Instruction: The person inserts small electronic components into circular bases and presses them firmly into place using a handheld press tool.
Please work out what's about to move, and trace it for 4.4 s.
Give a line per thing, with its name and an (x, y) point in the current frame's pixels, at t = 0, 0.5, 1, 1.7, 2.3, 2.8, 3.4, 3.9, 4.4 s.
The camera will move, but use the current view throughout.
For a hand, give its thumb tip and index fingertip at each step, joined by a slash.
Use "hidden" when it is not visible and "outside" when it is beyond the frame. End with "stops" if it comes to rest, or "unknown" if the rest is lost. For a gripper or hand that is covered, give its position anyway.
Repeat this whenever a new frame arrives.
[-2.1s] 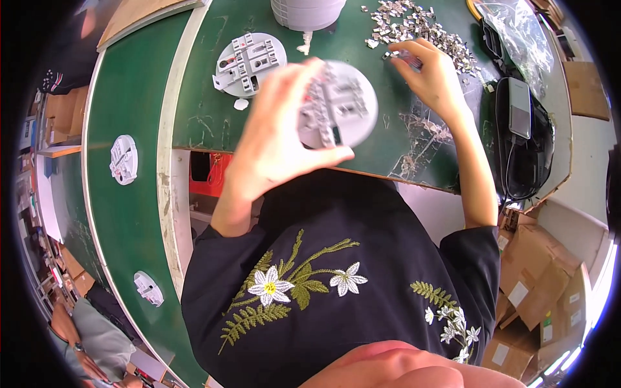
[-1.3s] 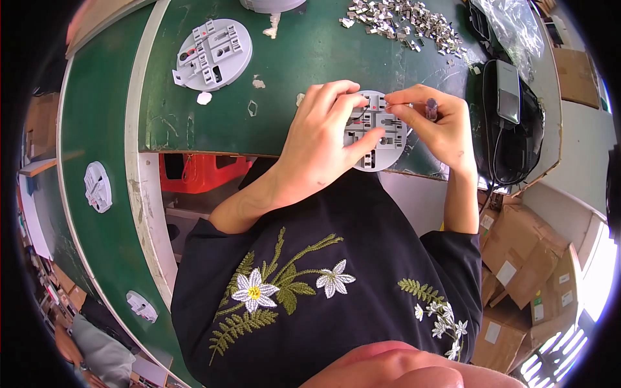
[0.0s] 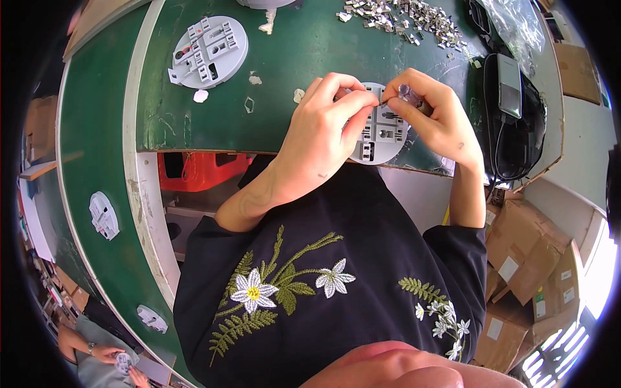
round gray plastic base: (370, 123) (370, 122) (369, 122) (360, 118) stops
purple-handled press tool: (409, 96) (408, 93) (411, 90) (377, 107) (378, 117) (372, 115) (429, 79) (427, 75) (409, 79)
left hand: (363, 111)/(372, 102) (363, 113)/(371, 103) (368, 113)/(371, 105) (354, 106)/(360, 98) (350, 127)/(359, 102) (349, 128)/(358, 102) (361, 107)/(363, 103) (366, 137)/(362, 90) (367, 157)/(357, 78)
right hand: (393, 105)/(388, 100) (392, 105)/(392, 102) (389, 107)/(391, 106) (382, 113)/(372, 98) (385, 123)/(370, 107) (378, 113)/(368, 105) (423, 60)/(415, 82) (455, 32)/(448, 81) (426, 39)/(421, 92)

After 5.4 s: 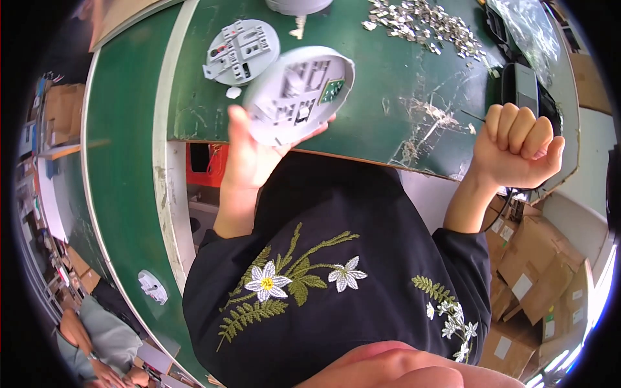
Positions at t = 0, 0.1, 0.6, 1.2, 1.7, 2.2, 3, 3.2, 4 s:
round gray plastic base: (299, 95) (266, 95) (127, 94) (111, 136) stops
round gray plastic base: (243, 51) (243, 51) (243, 51) (247, 30) (378, 81) (381, 92) (379, 83) (378, 80) (377, 72)
purple-handled press tool: (514, 137) (522, 155) (526, 198) (522, 256) (399, 18) (440, 59) (453, 76) (451, 74) (443, 65)
small metal clip: hidden hidden hidden hidden hidden hidden (406, 82) (403, 82) (399, 71)
left hand: (288, 143)/(304, 75) (185, 102)/(273, 72) (133, 95)/(115, 103) (284, 63)/(237, 5) (383, 129)/(384, 51) (389, 122)/(383, 67) unknown
right hand: (557, 146)/(527, 163) (552, 167)/(529, 187) (490, 330)/(503, 326) (472, 251)/(476, 243) (395, 14)/(390, 4) (410, 57)/(401, 61) (413, 85)/(408, 77) (411, 85)/(408, 76) (405, 73)/(402, 68)

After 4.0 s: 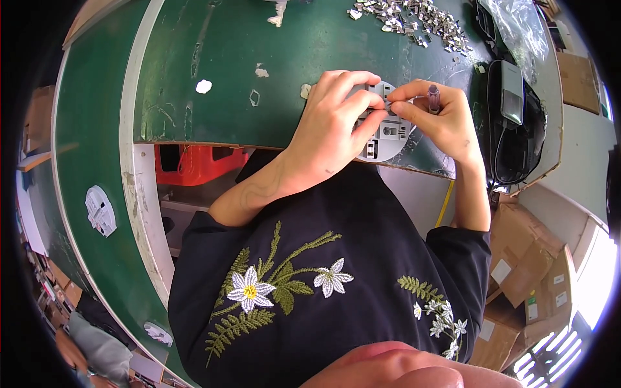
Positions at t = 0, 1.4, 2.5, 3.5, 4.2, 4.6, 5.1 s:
round gray plastic base: (372, 120) (365, 109) (364, 99) (353, 86) (259, 12) (127, 8) (116, 39)
purple-handled press tool: (434, 100) (385, 109) (456, 69) (403, 48) (459, 86) (455, 81) (448, 63)
left hand: (378, 115)/(379, 108) (357, 96)/(363, 88) (351, 91)/(364, 77) (351, 122)/(360, 46) (189, 23)/(274, 8) (95, 44)/(115, 37) outside
right hand: (395, 109)/(391, 103) (387, 108)/(375, 93) (442, 37)/(431, 75) (459, 25)/(411, 69) (513, 96)/(476, 105) (488, 77)/(470, 95) (441, 44)/(436, 57)

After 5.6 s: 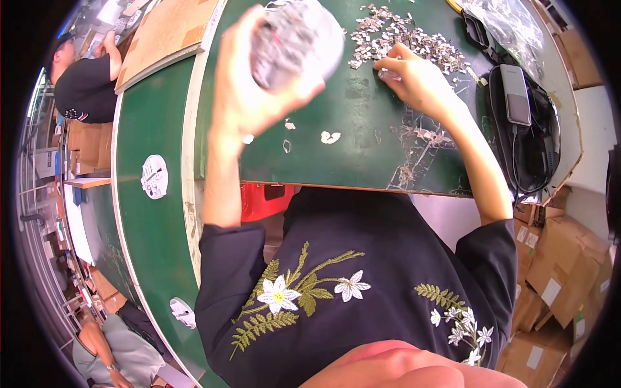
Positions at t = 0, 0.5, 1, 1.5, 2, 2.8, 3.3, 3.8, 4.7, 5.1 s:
round gray plastic base: (295, 47) (376, 147) (382, 157) (380, 153) (376, 150) (371, 145) (370, 141) (369, 136) (374, 127) (369, 128)
purple-handled press tool: (390, 75) (430, 98) (450, 130) (435, 144) (424, 155) (416, 146) (410, 141) (408, 132) (403, 119) (389, 127)
small metal clip: hidden hidden (409, 136) (396, 137) (386, 148) (379, 139) (374, 133) hidden hidden hidden
left hand: (316, 84)/(274, 18) (388, 179)/(370, 121) (387, 174)/(374, 133) (367, 145)/(368, 135) (370, 150)/(370, 144) (362, 144)/(361, 138) unknown
right hand: (393, 75)/(384, 68) (404, 101)/(401, 99) (414, 140)/(410, 134) (406, 144)/(400, 136) (392, 156)/(393, 150) unknown

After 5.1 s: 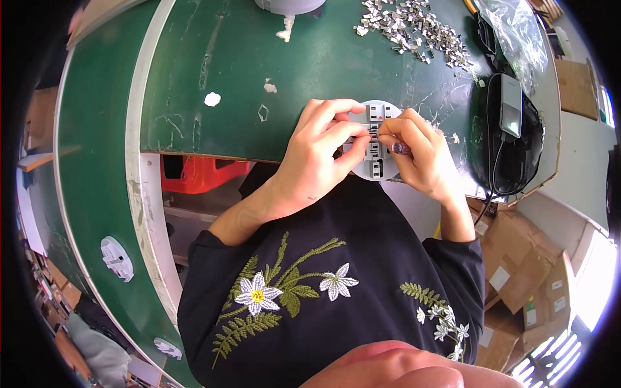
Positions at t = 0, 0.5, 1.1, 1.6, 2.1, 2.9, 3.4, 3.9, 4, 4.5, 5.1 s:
purple-handled press tool: (401, 148) (399, 148) (457, 129) (463, 133) (436, 136) (451, 121) (422, 57) (410, 76) (416, 75) (438, 114) (430, 114)
left hand: (360, 139)/(364, 134) (366, 137)/(372, 129) (373, 133)/(381, 129) (362, 137)/(374, 126) (364, 151)/(378, 119) (379, 151)/(391, 113) (377, 129)/(381, 123) (377, 135)/(380, 128) (379, 133)/(380, 126) (382, 129)/(387, 121) (383, 130)/(388, 124)
right hand: (392, 141)/(388, 135) (395, 142)/(385, 132) (428, 127)/(426, 132) (478, 108)/(462, 154) (447, 110)/(422, 154) (468, 105)/(445, 129) (420, 50)/(414, 38) (399, 77)/(395, 69) (398, 82)/(394, 75) (410, 123)/(408, 119) (407, 123)/(403, 119)

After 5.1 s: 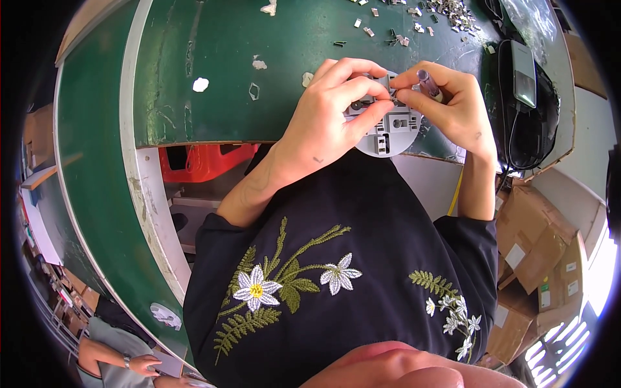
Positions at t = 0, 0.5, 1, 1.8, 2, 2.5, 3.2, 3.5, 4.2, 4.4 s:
round gray plastic base: (382, 113) (380, 113) (376, 113) (387, 118) (391, 118) (382, 113) (306, 76) (145, 96) (76, 176) (76, 176)
purple-handled press tool: (429, 85) (400, 96) (385, 109) (476, 82) (475, 80) (444, 86) (524, 123) (494, 104) (458, 90) (457, 100)
left hand: (380, 108)/(384, 101) (369, 105)/(373, 97) (363, 107)/(369, 97) (376, 105)/(383, 102) (375, 117)/(377, 94) (383, 151)/(377, 74) (299, 127)/(292, 48) (93, 129)/(152, 73) unknown
right hand: (405, 98)/(401, 94) (396, 102)/(392, 93) (397, 110)/(385, 98) (433, 72)/(424, 92) (478, 50)/(464, 93) (434, 48)/(435, 102) (559, 129)/(531, 147) (527, 90)/(510, 123) (430, 63)/(435, 101) (420, 84)/(419, 104)

